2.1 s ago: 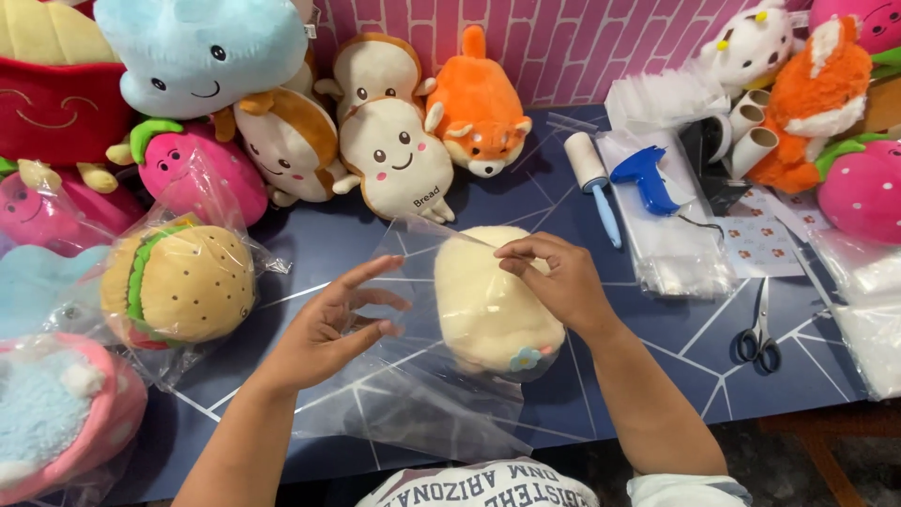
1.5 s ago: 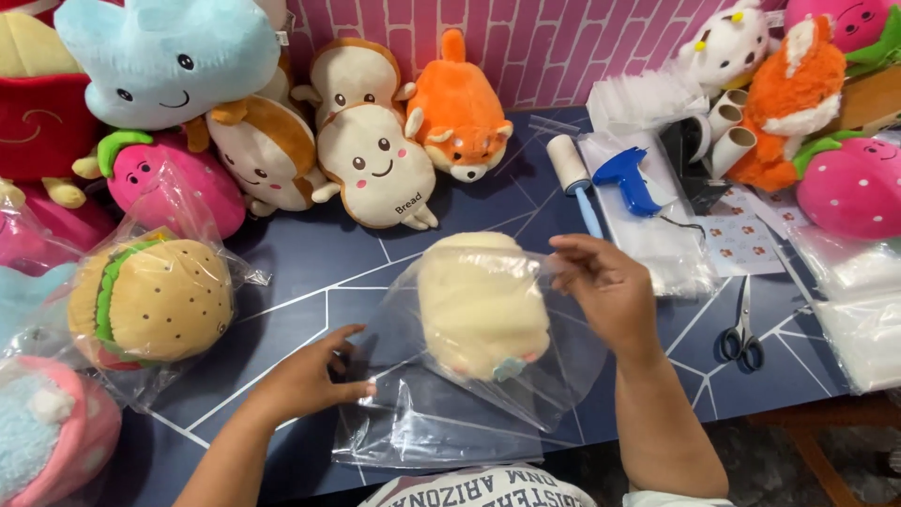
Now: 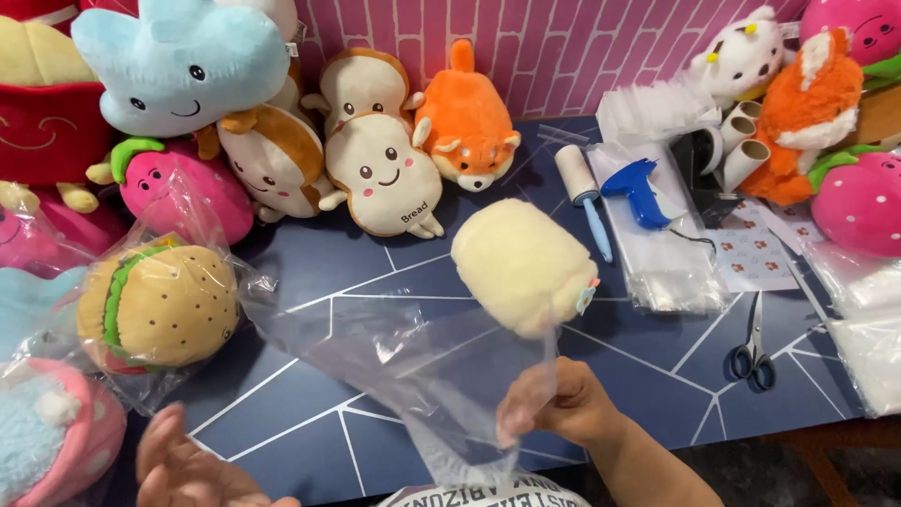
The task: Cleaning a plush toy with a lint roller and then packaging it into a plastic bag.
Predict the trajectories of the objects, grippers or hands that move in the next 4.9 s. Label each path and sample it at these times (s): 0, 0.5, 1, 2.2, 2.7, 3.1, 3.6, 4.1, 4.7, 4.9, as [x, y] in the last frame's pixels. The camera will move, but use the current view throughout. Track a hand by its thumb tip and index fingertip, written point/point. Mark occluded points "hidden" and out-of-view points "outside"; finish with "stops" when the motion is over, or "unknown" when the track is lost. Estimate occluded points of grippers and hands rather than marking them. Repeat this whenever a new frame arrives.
clear plastic bag: [408, 366] [472, 355] [400, 348] [364, 348] [351, 350] stops
blue tagging gun: [636, 190] [636, 190] [636, 190] [636, 190] [630, 178] [740, 270] [631, 391] [567, 356] [734, 302] [847, 234]
left hand: [299, 496]/[195, 458] [377, 376]/[356, 319] [284, 383]/[219, 335] [440, 337]/[423, 301] [401, 324]/[424, 278] [518, 315]/[518, 296] [523, 315]/[521, 313] [519, 299]/[518, 298] [514, 301]/[509, 296] [523, 300]/[513, 287]
right hand: [514, 418]/[512, 419] [565, 345]/[575, 310] [526, 346]/[544, 300] [625, 253]/[633, 242] [627, 202]/[657, 170] [687, 280]/[696, 252] [616, 376]/[621, 352] [599, 340]/[567, 325] [688, 297]/[683, 290] [786, 225]/[806, 217]

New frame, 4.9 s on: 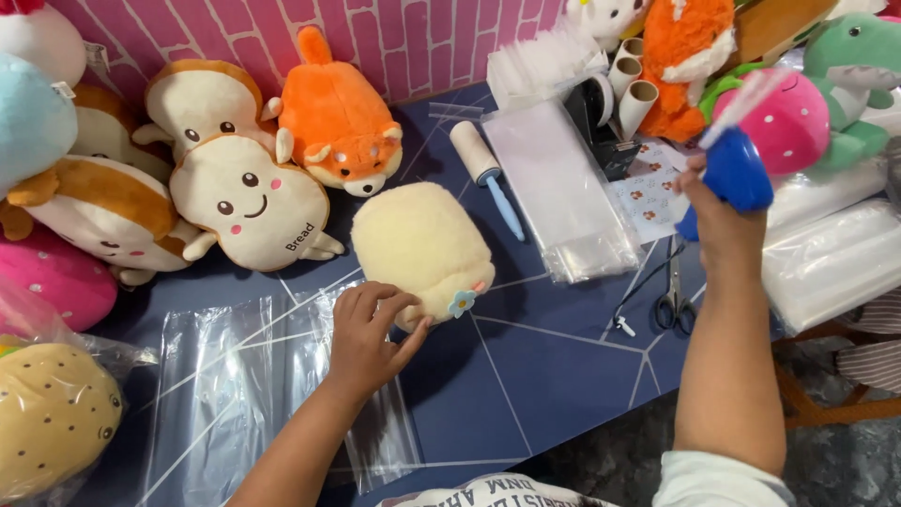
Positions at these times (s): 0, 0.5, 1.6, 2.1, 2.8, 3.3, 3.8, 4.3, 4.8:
blue tagging gun: [732, 172] [567, 82] [548, 82] [564, 67] [572, 44] [563, 70] [559, 67] [560, 74] [554, 84]
right hand: [677, 173]/[693, 160] [587, 101]/[578, 84] [576, 79]/[573, 79] [578, 77]/[581, 62] [572, 68]/[595, 39] [573, 88]/[572, 70] [576, 76]/[575, 70] [576, 85]/[578, 79] [571, 87]/[574, 85]

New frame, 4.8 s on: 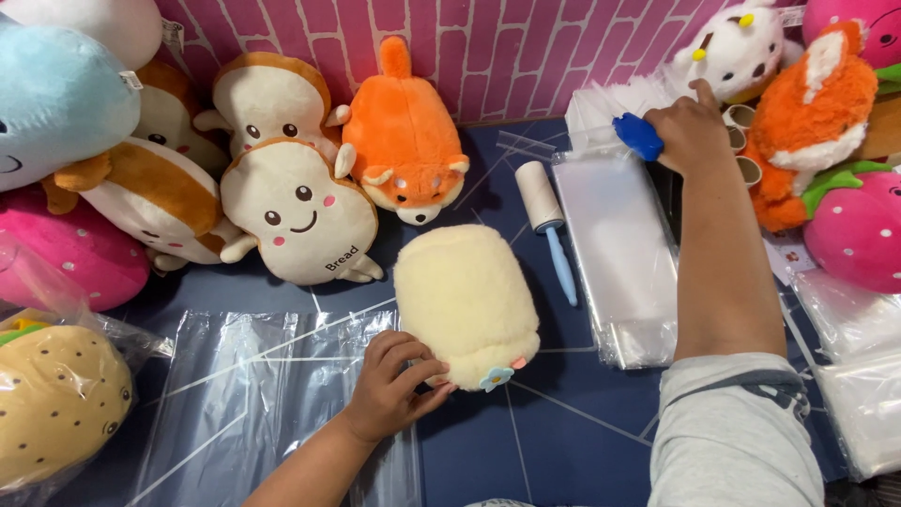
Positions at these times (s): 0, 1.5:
blue tagging gun: [639, 137] [468, 380]
left hand: [454, 379]/[443, 367] [450, 398]/[445, 365]
right hand: [657, 141]/[660, 139] [492, 402]/[455, 366]

